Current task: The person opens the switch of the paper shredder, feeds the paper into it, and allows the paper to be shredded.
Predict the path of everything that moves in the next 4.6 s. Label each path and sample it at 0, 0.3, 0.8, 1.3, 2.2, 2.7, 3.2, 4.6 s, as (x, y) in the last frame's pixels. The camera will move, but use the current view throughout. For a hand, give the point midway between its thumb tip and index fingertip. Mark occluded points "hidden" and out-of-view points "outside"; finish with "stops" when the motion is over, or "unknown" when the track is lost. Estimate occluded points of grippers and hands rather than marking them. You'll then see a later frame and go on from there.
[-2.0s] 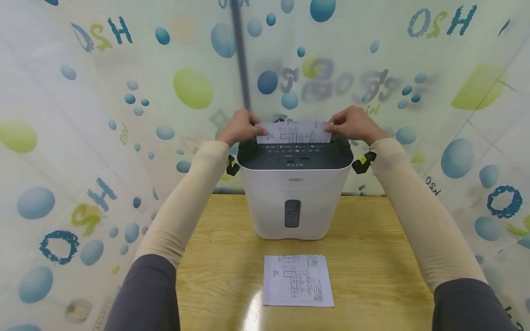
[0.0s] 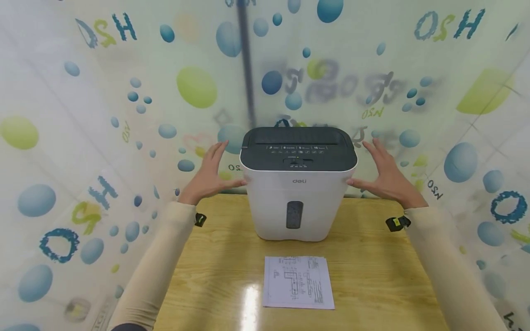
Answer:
left hand: (232, 161) (233, 180) (239, 211) (247, 239) (276, 280) (276, 285) (277, 283) (270, 269)
right hand: (353, 162) (348, 184) (339, 211) (331, 231) (308, 272) (306, 277) (306, 278) (316, 269)

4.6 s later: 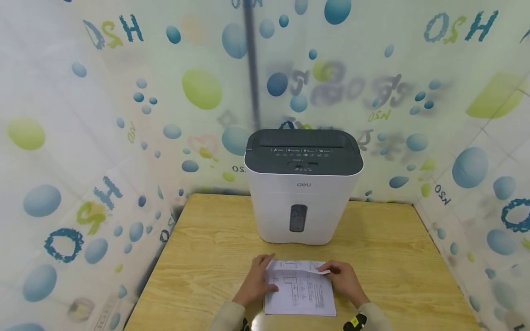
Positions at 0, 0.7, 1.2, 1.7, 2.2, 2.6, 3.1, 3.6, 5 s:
white printed paper sheet: (300, 286) (298, 284) (297, 271) (299, 256) (302, 240) (303, 229) (303, 215) (306, 193) (306, 123)
left hand: (272, 272) (267, 266) (263, 256) (265, 242) (265, 229) (266, 216) (264, 202) (265, 177) (264, 107)
right hand: (319, 273) (319, 265) (320, 253) (323, 239) (327, 223) (329, 213) (332, 202) (340, 178) (345, 104)

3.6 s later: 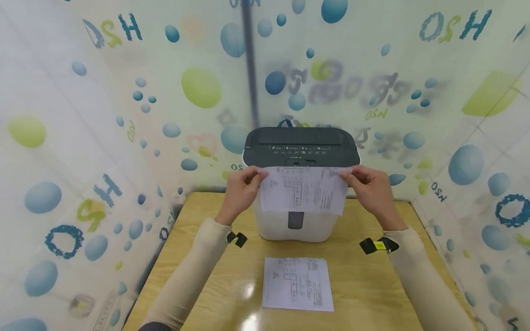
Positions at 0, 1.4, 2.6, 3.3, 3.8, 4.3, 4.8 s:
white printed paper sheet: (303, 190) (303, 121) (302, 118) (302, 124) (302, 128) (301, 130) (301, 137)
left hand: (263, 175) (262, 105) (266, 105) (265, 114) (265, 122) (264, 126) (270, 129)
right hand: (337, 176) (342, 102) (332, 105) (330, 112) (329, 119) (329, 124) (327, 128)

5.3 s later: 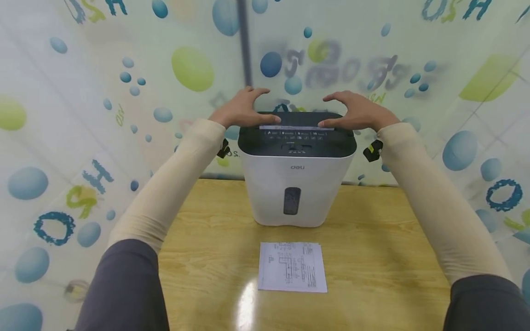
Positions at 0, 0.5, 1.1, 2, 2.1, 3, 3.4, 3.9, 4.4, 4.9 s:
left hand: (270, 105) (255, 101) (232, 129) (233, 187) (234, 193) (256, 235) (268, 252) (271, 263) (271, 263) (267, 255)
right hand: (317, 110) (329, 110) (346, 135) (346, 185) (344, 191) (321, 230) (315, 244) (313, 253) stops

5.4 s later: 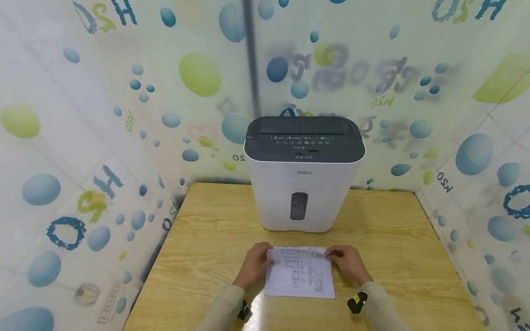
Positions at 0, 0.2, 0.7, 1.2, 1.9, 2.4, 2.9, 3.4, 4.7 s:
white printed paper sheet: (299, 271) (298, 270) (299, 267) (300, 252) (302, 230) (301, 214) (302, 194) (304, 171) (302, 111)
left hand: (269, 255) (268, 253) (267, 250) (266, 238) (265, 217) (262, 201) (260, 182) (259, 156) (256, 93)
right hand: (323, 257) (323, 254) (324, 247) (325, 235) (329, 215) (332, 199) (336, 180) (342, 154) (343, 92)

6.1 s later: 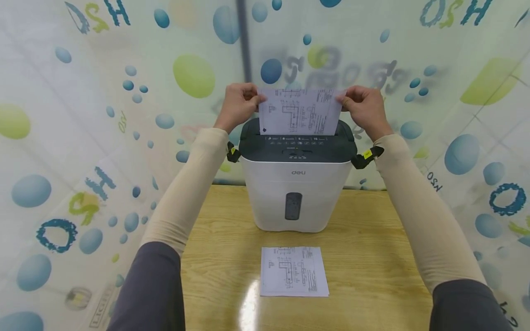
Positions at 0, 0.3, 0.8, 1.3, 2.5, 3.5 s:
left hand: (260, 99) (260, 102) (259, 109) (258, 118) (262, 114) (227, 141)
right hand: (332, 98) (332, 102) (331, 107) (329, 116) (326, 120) (353, 146)

